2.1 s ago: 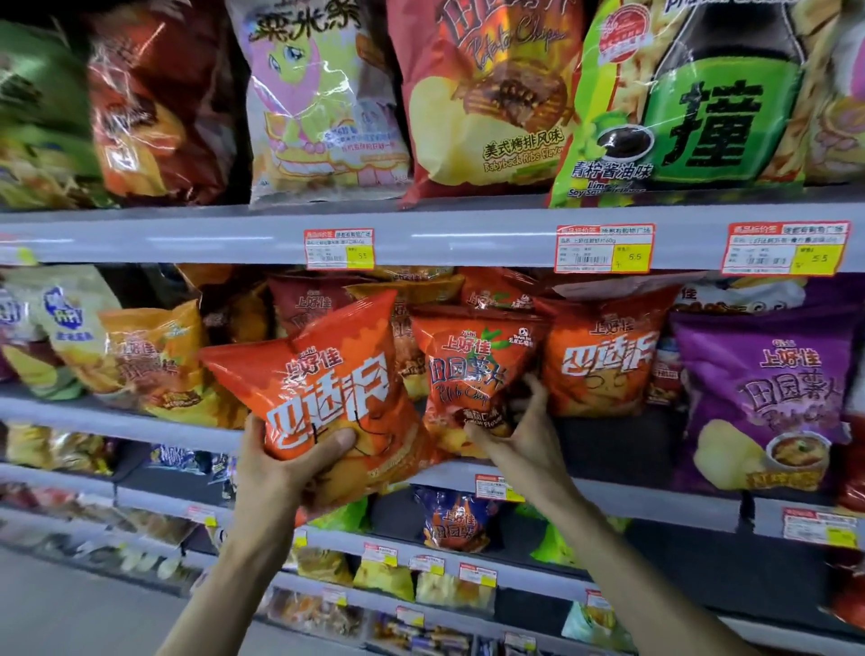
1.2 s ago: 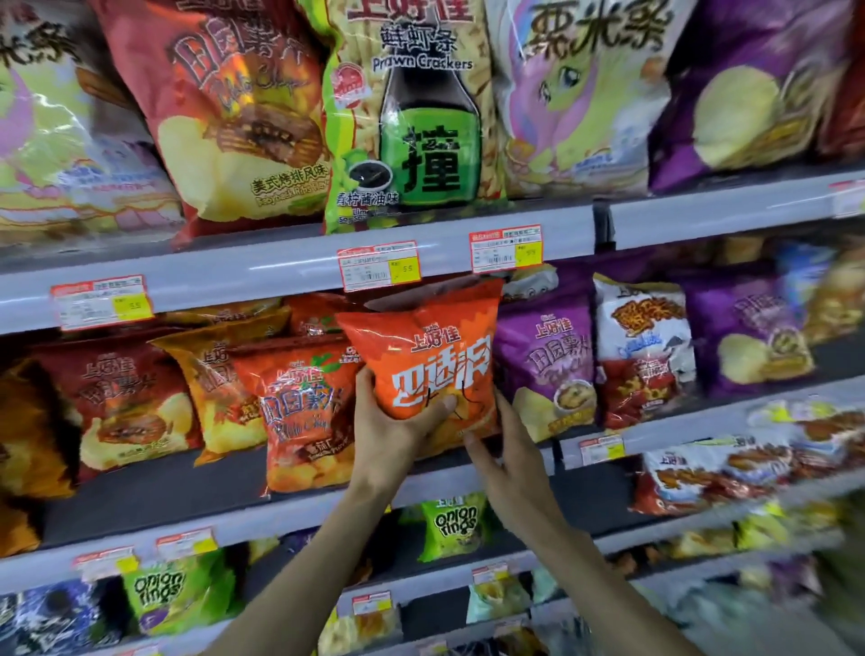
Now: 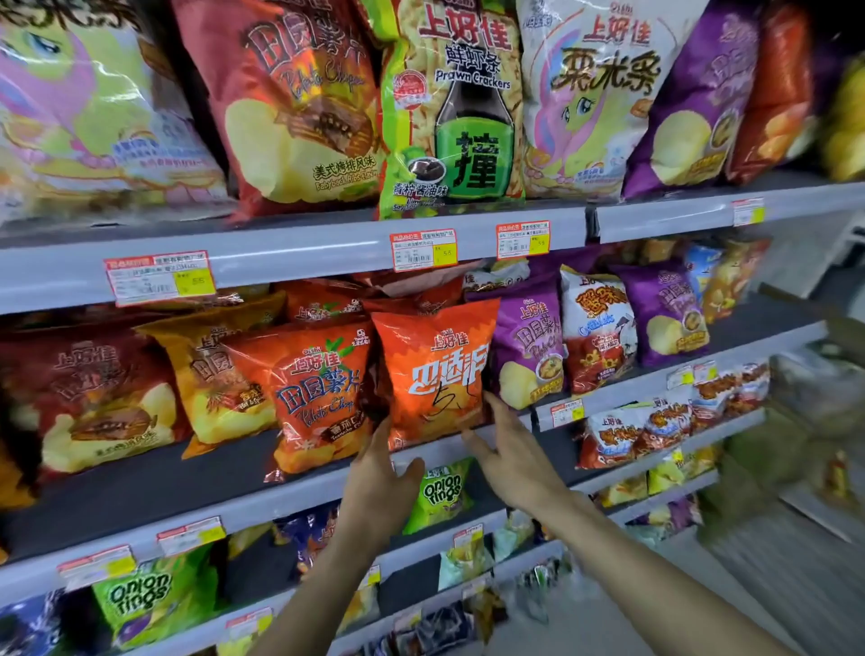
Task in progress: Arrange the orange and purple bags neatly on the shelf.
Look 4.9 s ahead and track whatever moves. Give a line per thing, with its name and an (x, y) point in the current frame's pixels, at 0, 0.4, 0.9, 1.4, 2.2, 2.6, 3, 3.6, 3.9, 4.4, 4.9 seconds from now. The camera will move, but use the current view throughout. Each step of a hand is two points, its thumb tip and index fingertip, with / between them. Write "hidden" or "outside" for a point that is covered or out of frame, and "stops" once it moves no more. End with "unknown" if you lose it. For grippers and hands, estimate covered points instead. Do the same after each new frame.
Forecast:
small purple chip bag: (527, 345) (527, 345) (527, 345) (528, 340) (570, 340) (553, 377) (525, 411) (528, 419) (565, 389) (624, 318) (597, 320)
white and brown crab snack bag: (597, 327) (597, 327) (597, 327) (606, 325) (616, 333) (590, 332) (525, 339) stops
left hand: (417, 454)/(392, 410) (460, 457)/(448, 415) (544, 395)/(526, 382) (562, 348)/(499, 352) (607, 375)/(543, 345) (597, 417)/(530, 383) (574, 439)/(493, 415) (583, 462)/(510, 432) (608, 436)/(545, 401) (647, 345)/(599, 320) (625, 358)/(585, 326)
right hand: (461, 426)/(484, 386) (507, 428)/(512, 400) (619, 367)/(620, 344) (623, 323)/(626, 305) (636, 375)/(621, 335) (614, 374)/(597, 333) (547, 380)/(545, 327) (544, 377)/(554, 333) (573, 368)/(569, 343) (642, 369)/(635, 330) (613, 361)/(602, 342)

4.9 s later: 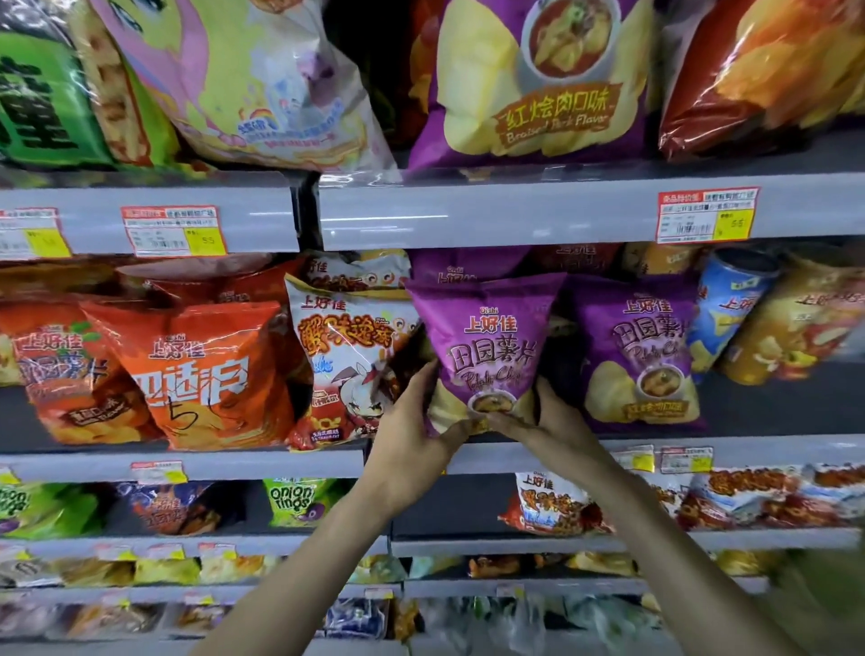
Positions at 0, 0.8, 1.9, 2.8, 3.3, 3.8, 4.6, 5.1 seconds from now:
purple potato chip bag: (638, 354) (638, 354) (620, 350) (625, 370) (637, 403) (709, 363) outside (862, 9)
left hand: (475, 419)/(442, 358) (531, 435)/(535, 389) (685, 370)/(599, 332) (694, 398)/(627, 369) (714, 452)/(654, 406) (816, 455)/(742, 381) outside outside
right hand: (486, 415)/(510, 380) (579, 434)/(608, 389) (656, 398)/(663, 350) (678, 412)/(680, 353) (729, 436)/(701, 380) (853, 438)/(849, 329) outside outside

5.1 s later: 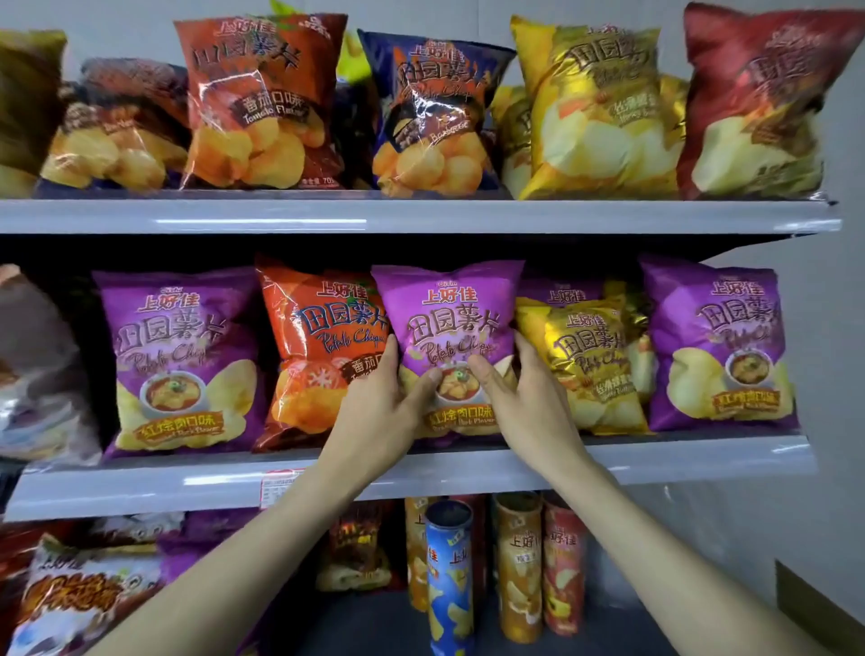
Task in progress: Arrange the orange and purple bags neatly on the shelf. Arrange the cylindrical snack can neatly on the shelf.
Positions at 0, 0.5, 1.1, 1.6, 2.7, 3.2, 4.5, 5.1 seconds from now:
blue chip can: (450, 575) (450, 575) (450, 575) (448, 572) (377, 583) (376, 582) (377, 581) (464, 597)
tan chip can: (519, 568) (519, 568) (519, 568) (519, 559) (438, 571) (428, 565) stops
red chip can: (564, 565) (564, 565) (564, 565) (564, 565) (564, 565) (561, 543) (472, 560) (475, 546)
left hand: (437, 368)/(414, 340) (436, 411)/(408, 354) (452, 617)/(435, 561) (465, 612)/(424, 579) (406, 622)/(374, 608) (402, 621)/(368, 614) (408, 622)/(371, 609) (485, 653)/(468, 610)
right hand: (470, 351)/(503, 325) (497, 421)/(522, 356) (518, 627)/(520, 560) (529, 614)/(536, 580) (427, 609)/(442, 567) (539, 593)/(546, 554) (455, 614)/(487, 568) outside/(486, 597)

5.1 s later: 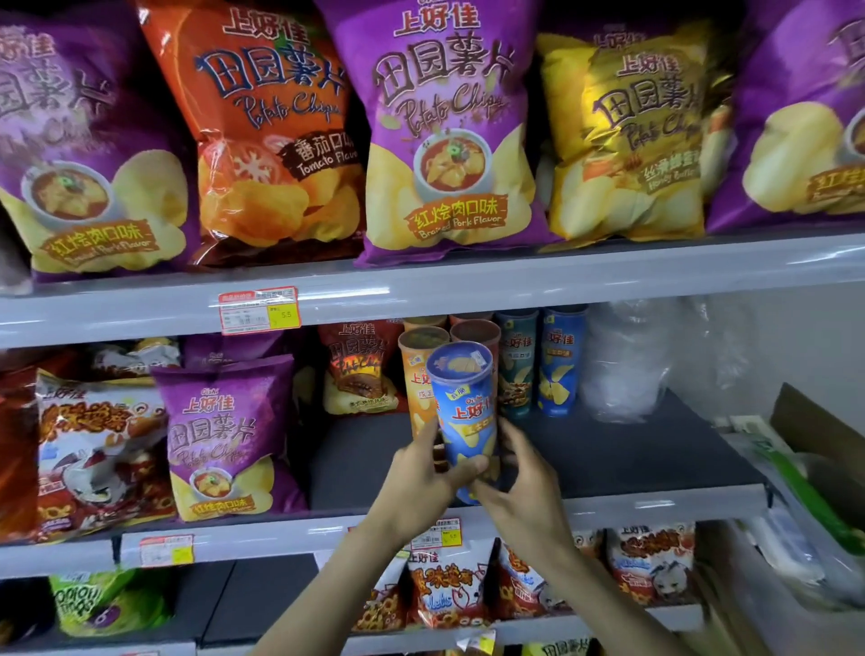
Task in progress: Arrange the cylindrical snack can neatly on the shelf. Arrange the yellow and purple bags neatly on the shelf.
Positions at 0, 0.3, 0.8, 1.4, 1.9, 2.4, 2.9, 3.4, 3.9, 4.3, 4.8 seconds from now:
blue chip can: (465, 417) (565, 402) (569, 378) (571, 387) stops
tan chip can: (420, 379) (430, 391) (428, 388) (435, 406) stops
yellow honey butter chip bag: (627, 138) (627, 138) (627, 138) (627, 138) (627, 138) (627, 138) (630, 135) (619, 146) (720, 61) outside outside
purple potato chip bag: (797, 115) (797, 115) (797, 115) (797, 115) (797, 115) (797, 115) outside outside outside (839, 91) (691, 120)
left hand: (484, 461)/(469, 427) (462, 454)/(454, 432) (446, 458)/(433, 435) (455, 483)/(450, 452) (583, 435)/(575, 397) (711, 236)/(662, 193) (698, 173)/(578, 84) (719, 114)/(535, 88) (858, 76)/outside outside outside
right hand: (465, 478)/(488, 416) (542, 448)/(571, 411) (549, 412)/(579, 390) (554, 445)/(572, 432) (633, 416)/(637, 392) (855, 256)/(840, 219) outside outside outside (837, 163)/(864, 111) (690, 166)/(720, 115)

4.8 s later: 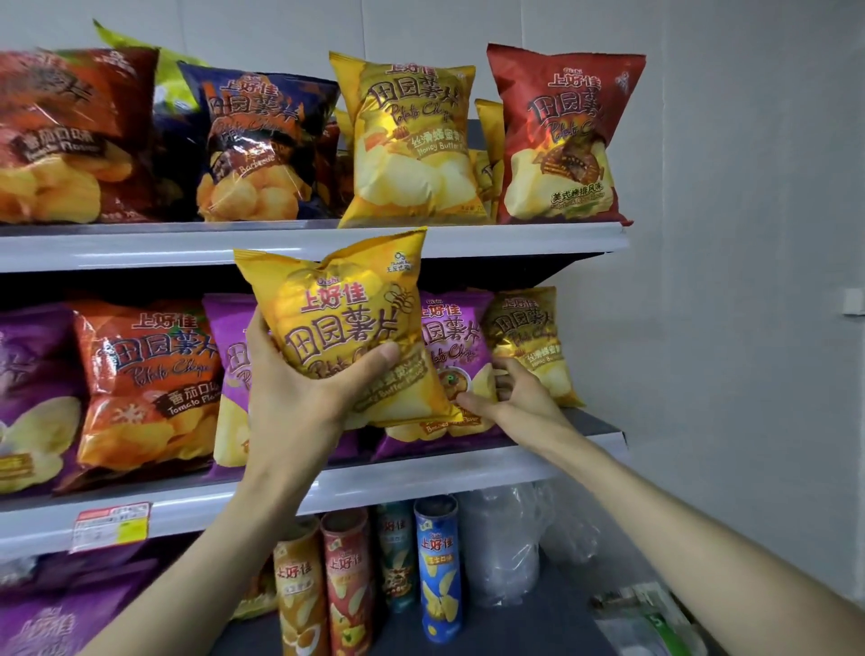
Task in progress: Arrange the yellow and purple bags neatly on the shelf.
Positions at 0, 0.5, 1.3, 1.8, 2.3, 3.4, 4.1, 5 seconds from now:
purple potato chip bag: (232, 385) (232, 385) (232, 385) (232, 385) (232, 385) (269, 377) (269, 367) (213, 366)
yellow honey butter chip bag: (345, 331) (486, 340) (553, 362) (552, 364) (550, 371) stops
large orange-red tomato chip bag: (146, 390) (146, 390) (146, 390) (146, 390) (146, 390) (161, 379) (178, 377) outside
left hand: (399, 351)/(303, 299) (547, 358)/(443, 300) (566, 430)/(522, 367) (565, 448)/(528, 382) (538, 449)/(520, 398) (141, 419)/(79, 353) (178, 394)/(97, 344) outside
right hand: (453, 399)/(480, 360) (510, 427)/(527, 355) (577, 400)/(587, 397) (578, 402)/(584, 396) (608, 418)/(616, 377) (280, 409)/(352, 343) (264, 433)/(335, 355) (188, 428)/(267, 367)

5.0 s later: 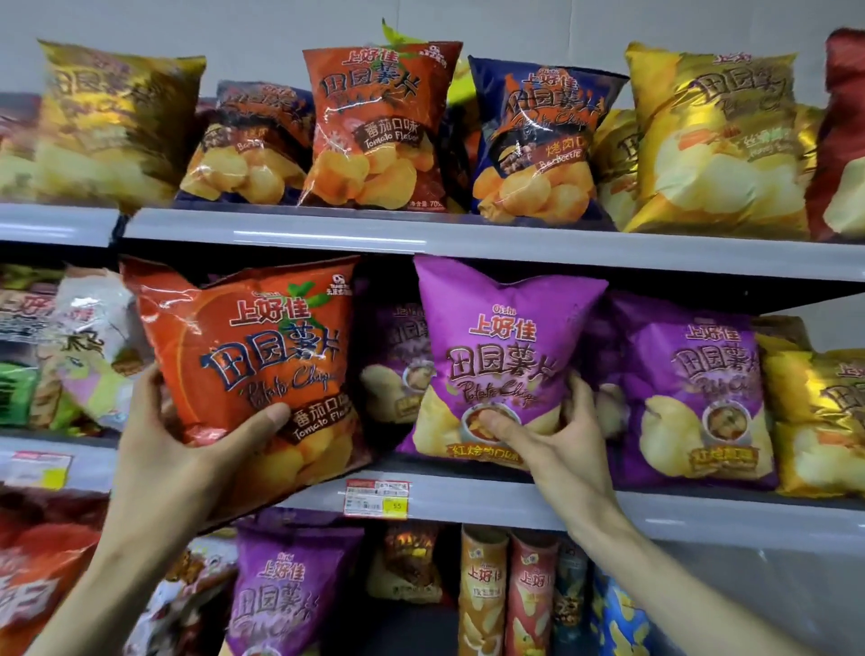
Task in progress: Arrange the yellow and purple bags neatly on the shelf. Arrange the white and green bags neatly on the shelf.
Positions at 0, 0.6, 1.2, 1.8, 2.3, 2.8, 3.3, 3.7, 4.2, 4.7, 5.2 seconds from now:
purple potato chip bag: (497, 363) (450, 375) (479, 369) (537, 377) (544, 382) stops
large orange-red tomato chip bag: (257, 381) (315, 392) (375, 389) (279, 380) (87, 403) (67, 448) (241, 363) (270, 349) (277, 359) (269, 356) (259, 348)
purple potato chip bag: (270, 362) (270, 362) (270, 362) (276, 362) (280, 363) (346, 362) (405, 361) (401, 364) (413, 363) stops
left hand: (294, 416)/(212, 351) (332, 434)/(259, 360) (395, 430)/(335, 365) (281, 421)/(237, 351) (103, 439)/(47, 378) (81, 481)/(21, 414) (241, 360)/(202, 328) (266, 353)/(248, 328) (266, 367)/(269, 348) (242, 372)/(227, 335) (218, 361)/(217, 315)
right hand: (479, 422)/(537, 369) (433, 402)/(458, 392) (444, 413)/(482, 380) (547, 412)/(609, 351) (264, 404)/(343, 342) (306, 402)/(407, 347) (388, 389)/(466, 346) (408, 399)/(444, 323) (388, 399)/(369, 337) (311, 415)/(313, 352) (242, 408)/(251, 346)

